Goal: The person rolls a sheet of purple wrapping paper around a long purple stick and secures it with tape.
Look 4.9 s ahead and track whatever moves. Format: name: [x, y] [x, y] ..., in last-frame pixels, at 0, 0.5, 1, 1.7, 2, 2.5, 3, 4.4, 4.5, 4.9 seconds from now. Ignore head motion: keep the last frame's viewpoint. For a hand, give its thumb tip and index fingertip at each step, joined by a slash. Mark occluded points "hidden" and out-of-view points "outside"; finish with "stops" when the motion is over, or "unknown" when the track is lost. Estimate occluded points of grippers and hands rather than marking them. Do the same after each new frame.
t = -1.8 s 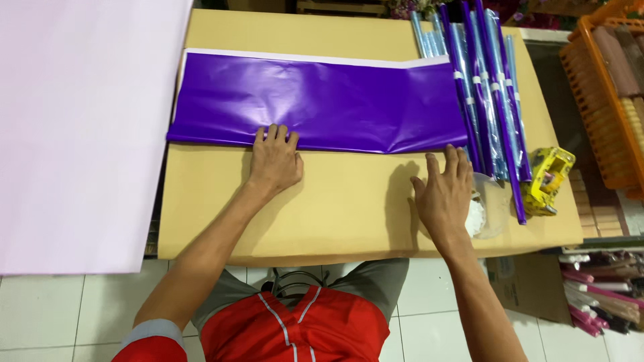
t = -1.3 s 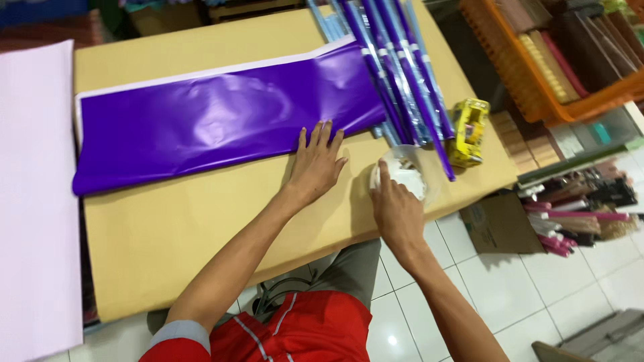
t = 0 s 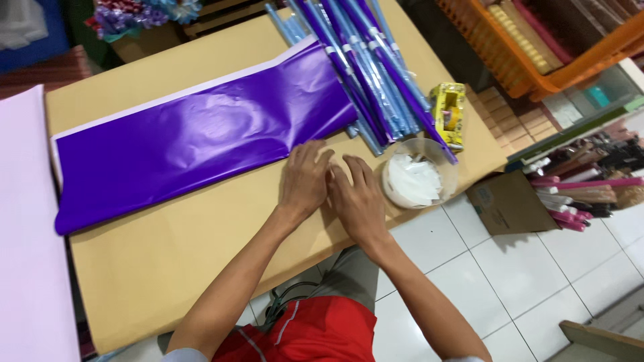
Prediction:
purple wrapping paper sheet: [206, 136] [211, 132] [217, 133] [227, 134] [225, 131] [220, 132] [216, 133] [219, 136] stops
left hand: [328, 171]/[334, 155] [231, 186]/[225, 170] [216, 185]/[218, 178] [209, 191]/[210, 188] [203, 190]/[206, 190] [174, 198]/[179, 196] [156, 193]/[163, 189] [155, 190]/[167, 188] [156, 190]/[168, 187] [171, 191]/[177, 182]
right hand: [334, 178]/[336, 164] [274, 171]/[268, 154] [274, 159]/[275, 153] [290, 157]/[288, 149] [301, 152]/[301, 147] [318, 145]/[314, 140] [315, 136]/[316, 134] [306, 149]/[302, 142] [310, 143]/[306, 143] [313, 148]/[311, 143]

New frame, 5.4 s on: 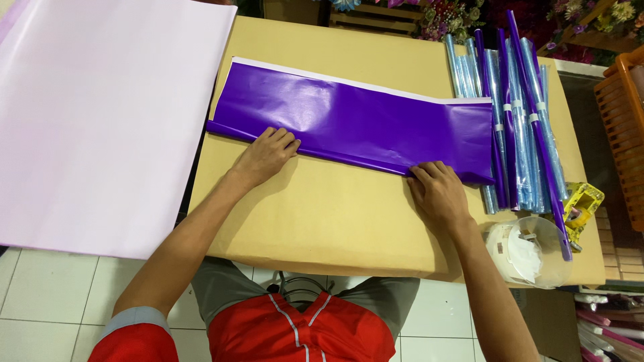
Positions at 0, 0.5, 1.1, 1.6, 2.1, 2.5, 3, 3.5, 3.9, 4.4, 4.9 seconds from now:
left hand: [296, 152]/[295, 144] [292, 133]/[296, 131] [292, 130]/[291, 132] [288, 130]/[294, 127] [286, 131]/[294, 126] [286, 132]/[295, 127] [286, 130]/[295, 126] [286, 133]/[295, 127] [287, 133]/[291, 130] [292, 143]/[286, 132] [297, 132]/[288, 130]
right hand: [412, 177]/[412, 171] [418, 172]/[425, 168] [425, 170]/[441, 173] [460, 166]/[468, 163] [478, 170]/[484, 162] [468, 169]/[469, 170] [476, 169]/[473, 169] [466, 178]/[469, 172] [419, 181]/[419, 169] [414, 179]/[418, 166] [411, 184]/[421, 174]

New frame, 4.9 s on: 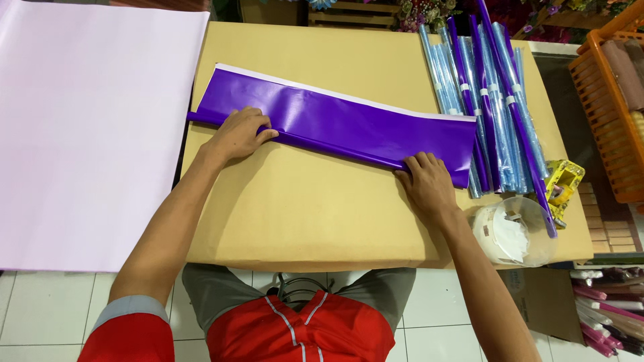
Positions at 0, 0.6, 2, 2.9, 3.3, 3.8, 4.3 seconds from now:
left hand: [278, 132]/[269, 132] [286, 134]/[281, 128] [292, 141]/[285, 129] [296, 148]/[287, 128] [294, 135]/[282, 120] [298, 141]/[289, 121] [299, 137]/[291, 119]
right hand: [396, 175]/[406, 164] [411, 163]/[414, 166] [394, 152]/[403, 154] [386, 168]/[400, 155] [393, 162]/[395, 142] [392, 151]/[392, 136] [391, 146]/[396, 130]

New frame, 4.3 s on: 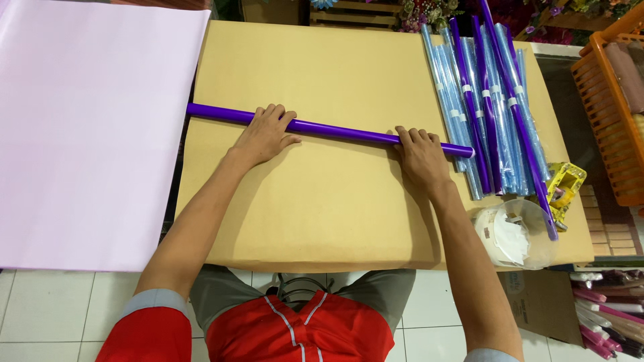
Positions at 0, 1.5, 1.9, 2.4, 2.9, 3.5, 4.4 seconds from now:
purple wrapping paper sheet: [330, 131] [361, 103] [349, 108] [336, 96] [337, 92] [327, 98] [320, 101]
left hand: [300, 137]/[293, 118] [363, 175]/[357, 183] [352, 175]/[357, 187] [349, 149]/[352, 161] [355, 140]/[356, 154] [358, 146]/[356, 158] [349, 152]/[348, 165]
right hand: [393, 147]/[398, 130] [342, 160]/[345, 163] [334, 146]/[330, 163] [390, 229]/[357, 229] [318, 265]/[335, 251] [308, 270]/[332, 239] [310, 263]/[332, 249]

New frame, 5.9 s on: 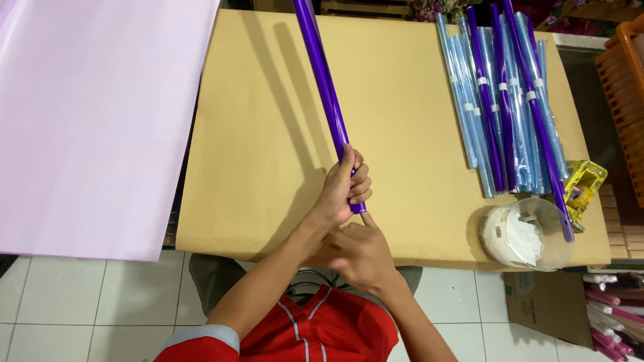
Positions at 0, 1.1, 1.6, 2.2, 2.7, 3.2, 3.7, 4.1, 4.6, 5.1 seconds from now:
purple wrapping paper sheet: [329, 99] [323, 104] [321, 101] [327, 104] [320, 104] [322, 103] [325, 105] [324, 105] [319, 98] [345, 99]
left hand: [344, 143]/[356, 165] [334, 145]/[347, 168] [339, 142]/[350, 165] [339, 143]/[351, 168] [332, 144]/[346, 168] [339, 145]/[351, 170] [334, 143]/[347, 168] [335, 144]/[348, 168] [322, 139]/[343, 162] [348, 153]/[364, 176]
right hand: [334, 250]/[337, 249] [409, 215]/[351, 247] [319, 253]/[334, 248] [414, 225]/[346, 246] [414, 202]/[382, 240] [316, 253]/[329, 247] [407, 206]/[390, 226] [320, 247]/[330, 248] [408, 200]/[384, 215] [340, 102]/[338, 97]

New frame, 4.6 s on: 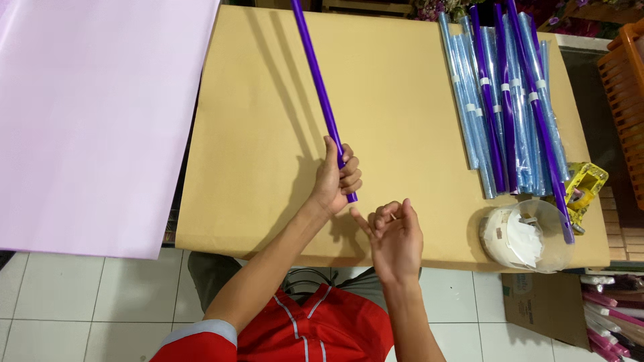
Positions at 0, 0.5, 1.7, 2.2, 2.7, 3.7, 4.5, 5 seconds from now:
purple wrapping paper sheet: [323, 96] [349, 97] [356, 123] [348, 108] [328, 100] [326, 99] [323, 85] [325, 80]
left hand: [325, 137]/[345, 160] [351, 151]/[366, 174] [292, 138]/[288, 124] [316, 149]/[311, 160] [336, 104]/[339, 118] [334, 98]/[339, 112] [332, 99]/[341, 107] [336, 96]/[344, 104]
right hand: [410, 198]/[386, 213] [343, 99]/[342, 94] [402, 124]/[408, 126] [390, 123]/[388, 107] [344, 192]/[334, 183] [349, 172]/[330, 176] [399, 185]/[360, 199] [332, 255]/[340, 246]

